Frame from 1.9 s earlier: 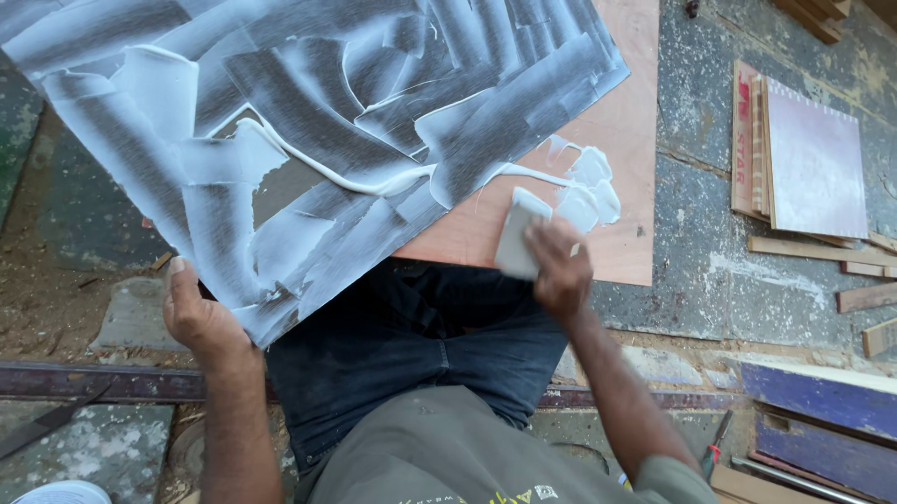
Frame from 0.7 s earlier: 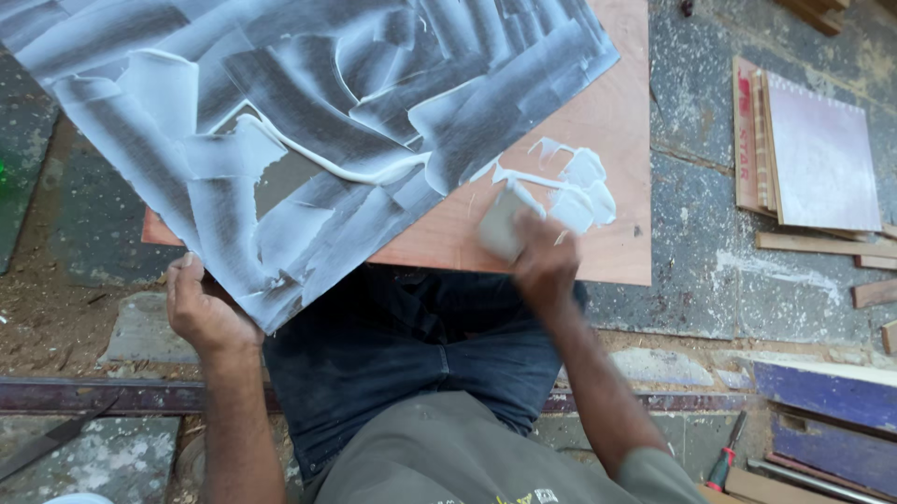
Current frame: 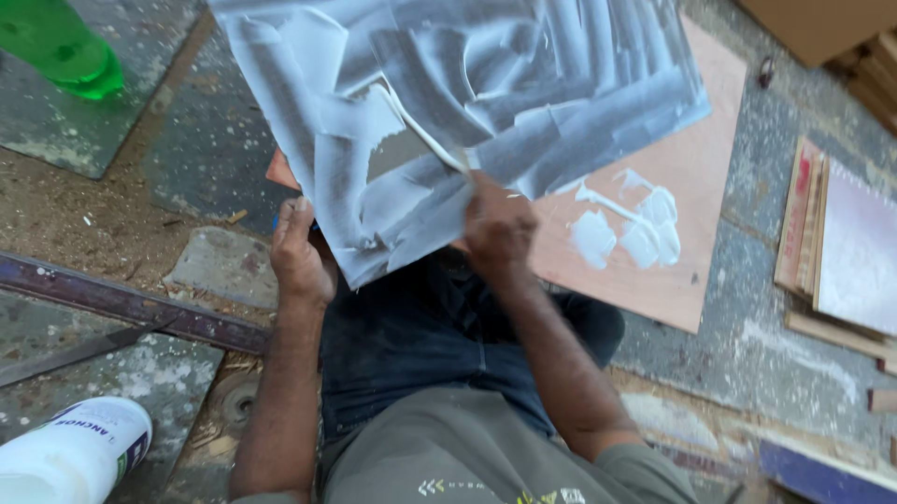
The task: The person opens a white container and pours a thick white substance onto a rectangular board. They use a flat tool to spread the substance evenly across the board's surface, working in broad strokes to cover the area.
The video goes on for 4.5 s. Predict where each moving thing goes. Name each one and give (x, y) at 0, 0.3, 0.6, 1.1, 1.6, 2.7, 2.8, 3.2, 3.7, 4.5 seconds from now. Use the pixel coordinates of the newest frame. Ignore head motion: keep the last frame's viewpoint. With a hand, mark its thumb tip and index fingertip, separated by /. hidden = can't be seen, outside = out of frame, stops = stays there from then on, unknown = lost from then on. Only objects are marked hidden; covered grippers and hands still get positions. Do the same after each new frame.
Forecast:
dark glue-coated laminate sheet: (455, 87) (451, 84) (428, 86) (432, 87) (423, 83) (454, 61) (453, 58) (424, 35) (409, 34) (419, 68)
small flat brown scraper: (476, 185) (474, 164) (688, 233) (636, 175) (698, 150) (566, 205) (552, 139) outside (388, 64) (610, 265)
left hand: (300, 202)/(313, 204) (300, 200)/(315, 200) (291, 200)/(310, 188) (288, 193)/(300, 189) (255, 196)/(268, 201) (275, 212)/(267, 208) (280, 215)/(283, 210) (289, 220)/(312, 216) (290, 222)/(308, 213) (288, 226)/(303, 214)
right hand: (475, 196)/(472, 176) (489, 192)/(481, 198) (674, 253)/(679, 246) (640, 195)/(637, 197) (700, 167)/(699, 158) (584, 224)/(588, 201) (556, 156)/(562, 128) outside (379, 44)/(373, 55) (622, 275)/(628, 246)

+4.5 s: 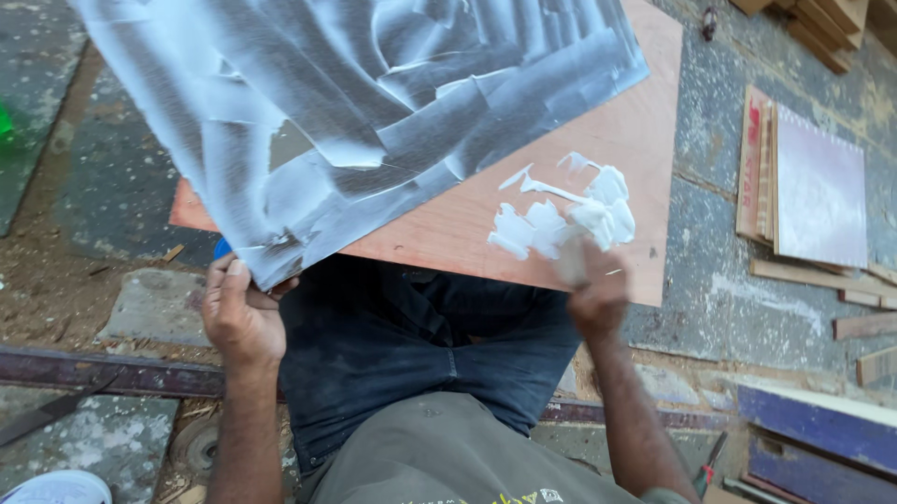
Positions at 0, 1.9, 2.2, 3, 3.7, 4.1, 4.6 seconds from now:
dark glue-coated laminate sheet: (357, 81) (337, 46) (331, 48) (359, 67) (358, 43) (341, 38) (329, 59)
small flat brown scraper: (575, 260) (344, 153) (344, 128) (535, 245) (298, 248) (214, 155) (563, 209)
left hand: (235, 265)/(250, 249) (177, 267)/(238, 235) (162, 268)/(236, 230) (171, 257)/(241, 228) (176, 256)/(245, 231) (171, 263)/(247, 232) (158, 263)/(230, 237)
right hand: (587, 269)/(589, 241) (325, 153)/(314, 150) (351, 144)/(340, 125) (532, 250)/(538, 232) (328, 250)/(303, 233) (257, 172)/(222, 156) (552, 230)/(551, 223)

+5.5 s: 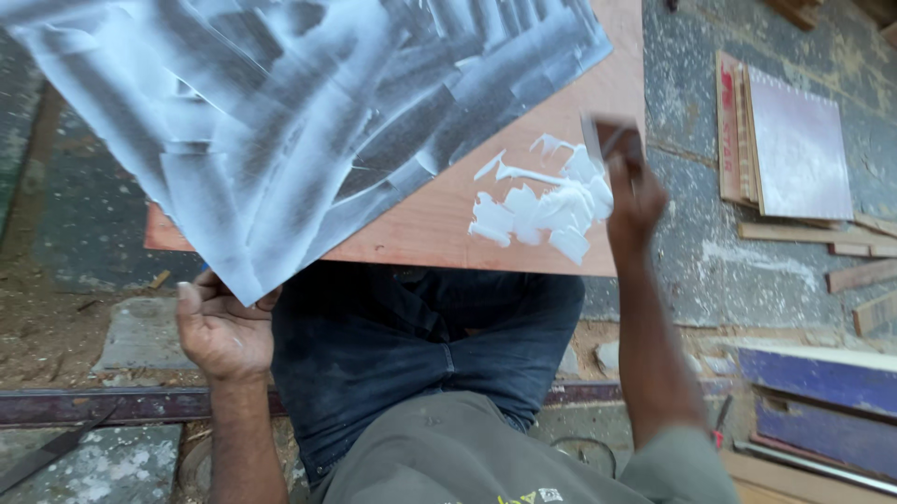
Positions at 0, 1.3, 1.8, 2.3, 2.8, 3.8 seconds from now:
dark glue-coated laminate sheet: (306, 91) (326, 93) (315, 90) (309, 93) (324, 96) (302, 60)
small flat brown scraper: (612, 143) (478, 106) (535, 69) (572, 76) (466, 174) (260, 235)
left hand: (171, 285)/(224, 260) (220, 290)/(229, 277) (230, 285)/(242, 270) (224, 293)/(237, 274) (223, 298)/(234, 284) (179, 306)/(230, 266)
right hand: (615, 162)/(616, 157) (476, 120)/(475, 108) (545, 92)/(554, 99) (576, 94)/(578, 81) (453, 183)/(451, 169) (282, 209)/(242, 204)

